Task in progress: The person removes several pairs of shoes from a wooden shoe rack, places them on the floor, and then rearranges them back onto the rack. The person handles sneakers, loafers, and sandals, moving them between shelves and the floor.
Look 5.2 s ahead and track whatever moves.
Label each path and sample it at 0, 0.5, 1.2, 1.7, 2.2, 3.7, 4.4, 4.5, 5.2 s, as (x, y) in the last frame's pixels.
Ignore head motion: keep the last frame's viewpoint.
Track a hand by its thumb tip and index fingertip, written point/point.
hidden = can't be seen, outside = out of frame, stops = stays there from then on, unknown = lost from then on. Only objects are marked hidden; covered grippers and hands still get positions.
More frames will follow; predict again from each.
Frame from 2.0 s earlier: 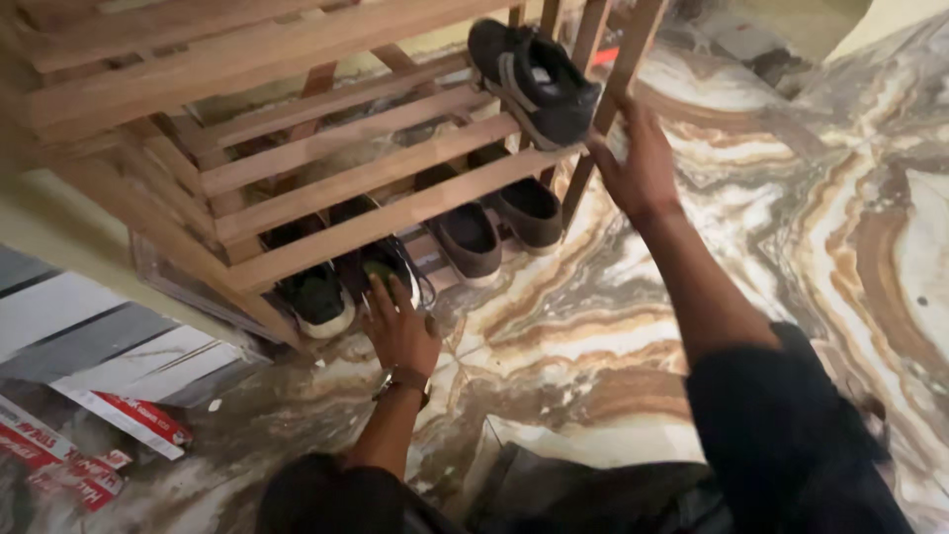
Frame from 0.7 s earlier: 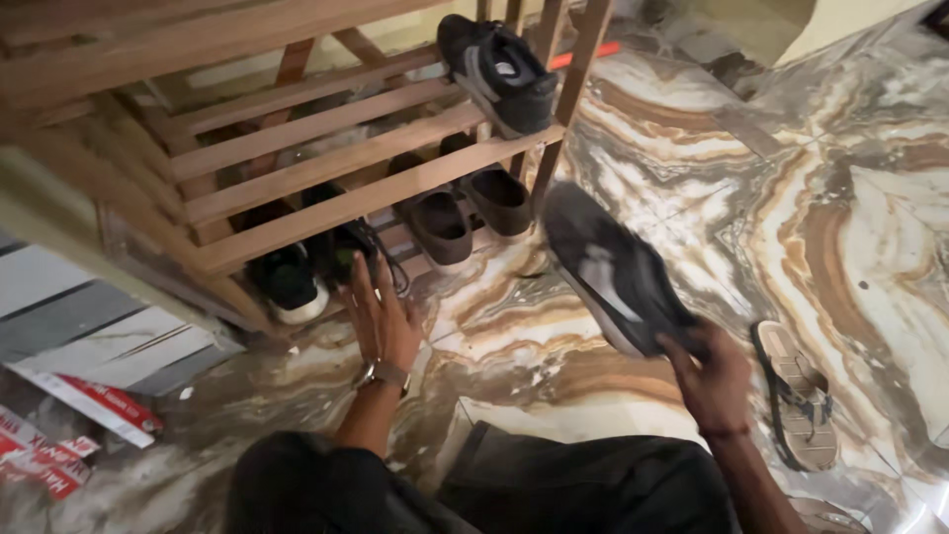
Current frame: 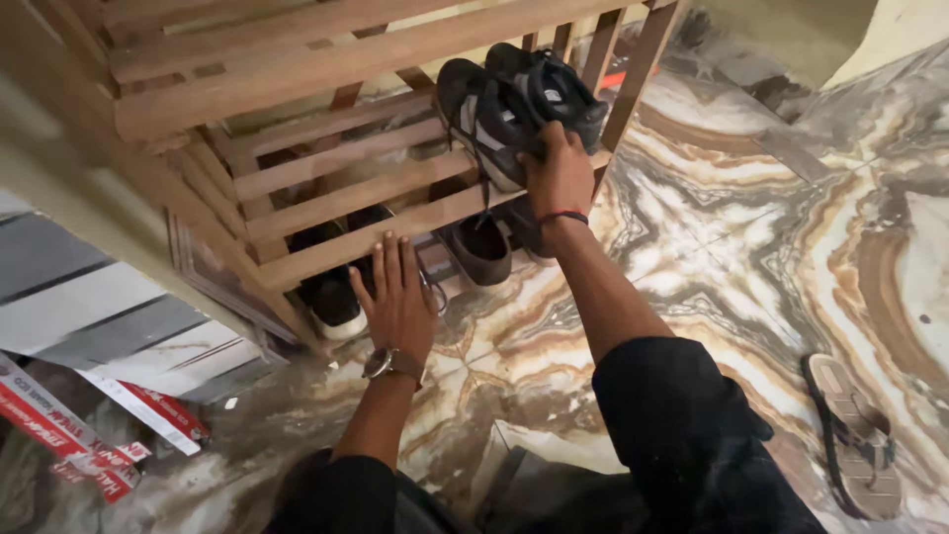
beige flip-flop: hidden hidden hidden (656, 394) (508, 301) (404, 160) stops
beige flip-flop with dark patterned strap: (853, 433) (853, 433) (853, 433) (853, 433) (853, 433) (853, 433) (731, 390) (670, 385) (510, 412)
left hand: (424, 285)/(404, 238) (444, 289)/(412, 242) (469, 328)/(449, 278) (474, 378)/(469, 351) (482, 330)/(467, 318) (444, 305)/(412, 259) (489, 352)/(478, 319) (495, 359)/(485, 334) (503, 413)/(477, 374)
right hand: (521, 154)/(543, 137) (707, 319)/(722, 308) (772, 479)/(787, 447) (702, 361)/(700, 340) (520, 295)/(503, 261) (661, 305)/(663, 299) (720, 375)/(753, 352) (665, 370)/(674, 354) (563, 430)/(564, 397)

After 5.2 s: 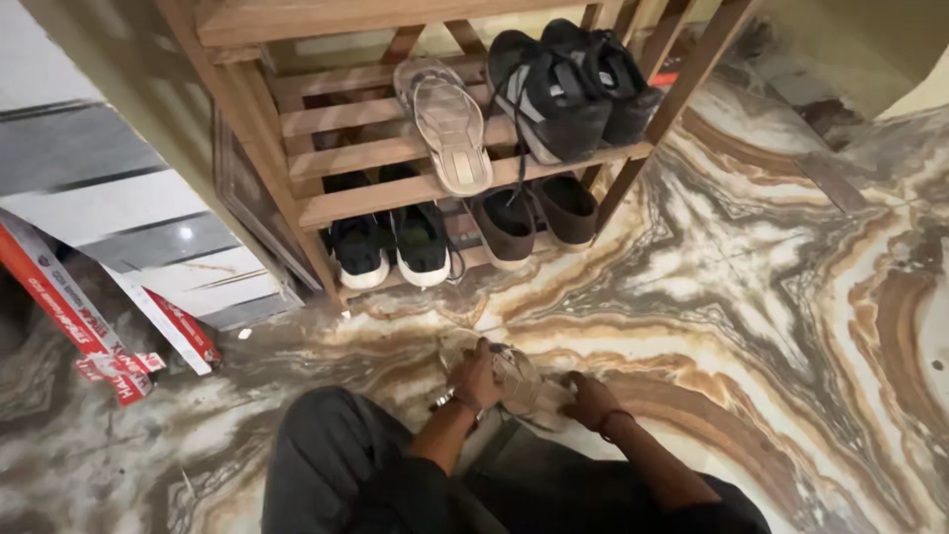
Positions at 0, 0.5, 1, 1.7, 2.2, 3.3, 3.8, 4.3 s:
beige flip-flop with dark patterned strap: (512, 380) (435, 223) (349, 127) (355, 130) (361, 126) (344, 139) stops
left hand: (504, 384)/(484, 343) (478, 231)/(446, 170) (370, 205)/(349, 164) (408, 200)/(364, 171) (402, 158)/(384, 152) (414, 266)/(404, 234) (413, 266)/(406, 249) (414, 270)/(397, 234)
right hand: (558, 409)/(564, 379) (489, 308)/(500, 324) (394, 180)/(394, 184) (502, 320)/(504, 311) (527, 370)/(526, 357) (513, 365)/(515, 348) (570, 150)/(597, 97) (571, 149)/(599, 96)

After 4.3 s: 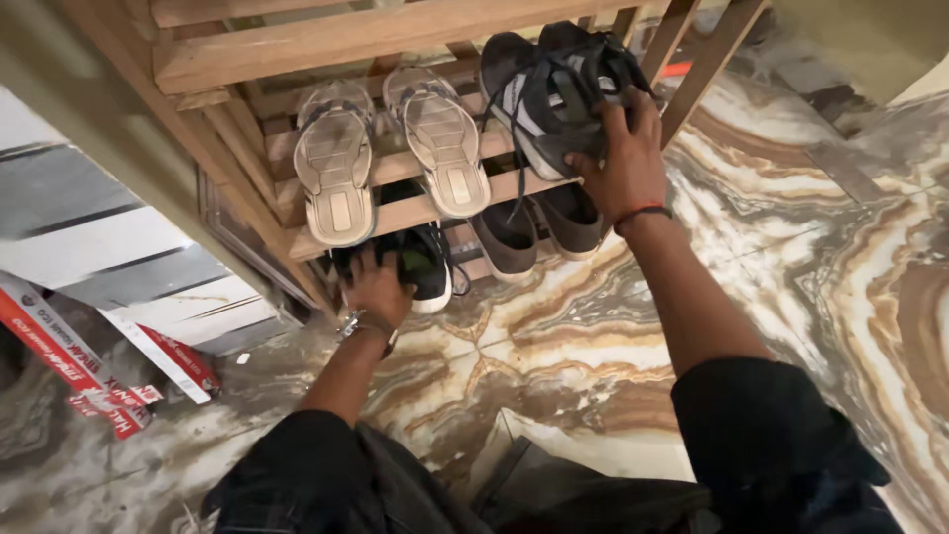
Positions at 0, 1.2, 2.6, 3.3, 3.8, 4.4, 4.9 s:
beige flip-flop with dark patterned strap: (335, 162) (335, 162) (335, 162) (336, 170) (448, 305) (384, 271) (376, 264)
black running shoe with white stripes: (356, 264) (353, 268) (583, 357) stops
black running shoe with white stripes and green insole: (423, 263) (453, 313) (646, 343) stops
left hand: (412, 292)/(393, 255) (379, 303)/(360, 269) (487, 284)/(483, 275) (303, 273)/(292, 261) (316, 275)/(298, 257) (335, 264)/(352, 226) (350, 247)/(352, 230)
right hand: (571, 164)/(597, 109) (509, 356)/(510, 336) (544, 288)/(556, 281) (344, 262)/(366, 218) (485, 408)/(490, 375) (381, 312)/(398, 286) (370, 317)/(374, 281)

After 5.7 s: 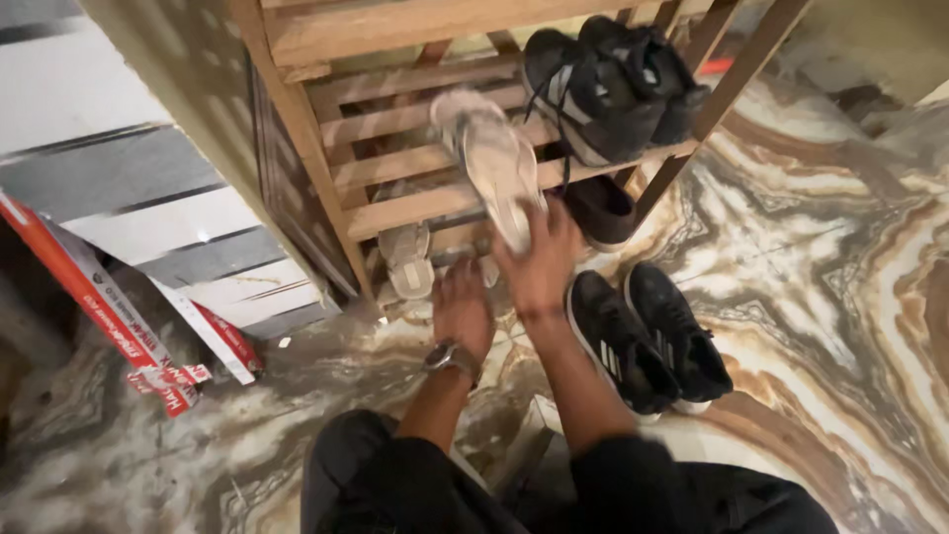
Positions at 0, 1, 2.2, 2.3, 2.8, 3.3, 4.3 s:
beige flip-flop: (492, 166) (485, 272) (478, 228) (479, 229) (473, 221) (477, 234) (477, 234)
brown loafer: (538, 220) (538, 220) (538, 220) (538, 220) (538, 220) (537, 226) (571, 279)
left hand: (476, 296)/(474, 255) (462, 320)/(449, 292) (451, 251)/(436, 186) (451, 252)/(437, 186) (447, 255)/(435, 190) (440, 249)/(434, 188) (432, 250)/(428, 193)
right hand: (497, 235)/(521, 198) (492, 332)/(512, 312) (491, 288)/(495, 254) (469, 302)/(476, 269) (468, 288)/(478, 269) (546, 254)/(560, 247) (636, 349)/(656, 335)

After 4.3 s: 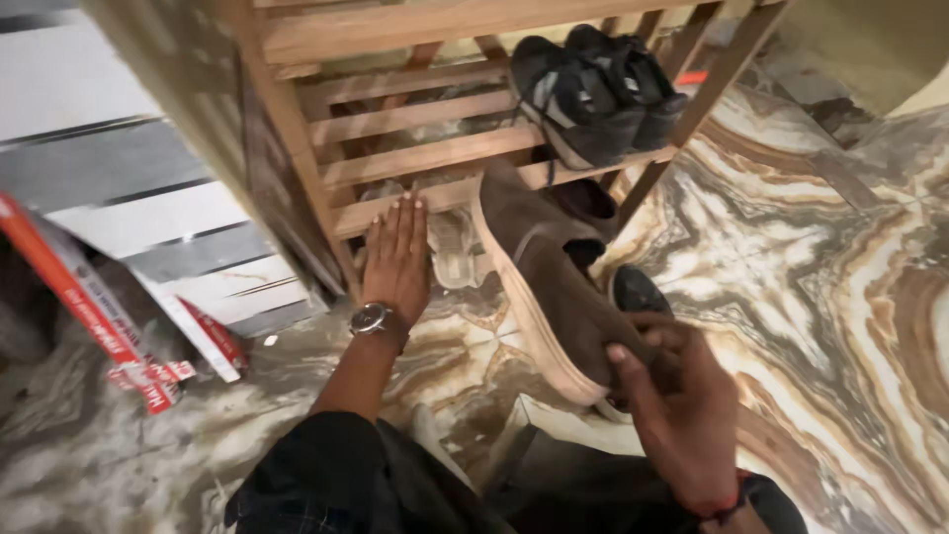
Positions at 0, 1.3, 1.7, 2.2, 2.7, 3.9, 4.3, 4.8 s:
brown loafer: (556, 282) (356, 148) stops
brown loafer: (590, 203) (590, 203) (590, 207) (577, 219) (595, 276) (440, 121) stops
left hand: (422, 254)/(418, 198) (458, 240)/(462, 181) (471, 252)/(461, 185) (466, 254)/(455, 191) (476, 269)/(453, 208) (498, 365)/(489, 349) (507, 392)/(502, 372) (512, 397)/(506, 378)
right hand: (618, 350)/(638, 336) (569, 261)/(597, 236) (578, 259)/(603, 225) (581, 249)/(598, 238) (660, 322)/(680, 312) (533, 198)/(539, 193) (608, 328)/(618, 327) (590, 156)/(630, 98)

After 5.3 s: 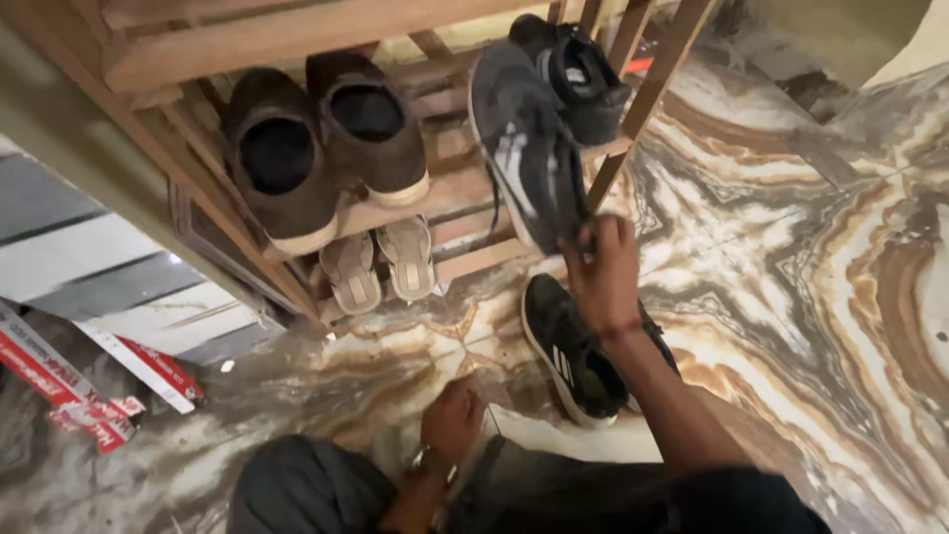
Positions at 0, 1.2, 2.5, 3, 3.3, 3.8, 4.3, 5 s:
black sneaker with grey swoosh: (581, 77) (581, 77) (594, 167) (596, 313) (581, 241) (542, 202) (550, 207) (550, 207)
black sneaker with grey swoosh and loose lace: (528, 151) (476, 220) stops
left hand: (478, 397)/(471, 378) (482, 402)/(474, 383) (483, 408)/(477, 391) (485, 405)/(483, 390) (485, 406)/(480, 389) (486, 406)/(480, 392) (478, 378)/(472, 363) (462, 257)/(441, 230)
right hand: (568, 245)/(588, 235) (503, 249)/(504, 236) (649, 236)/(680, 230) (662, 358)/(680, 356) (619, 270)/(634, 268) (555, 243)/(576, 218) (573, 335)/(580, 327) (549, 366)/(552, 344)

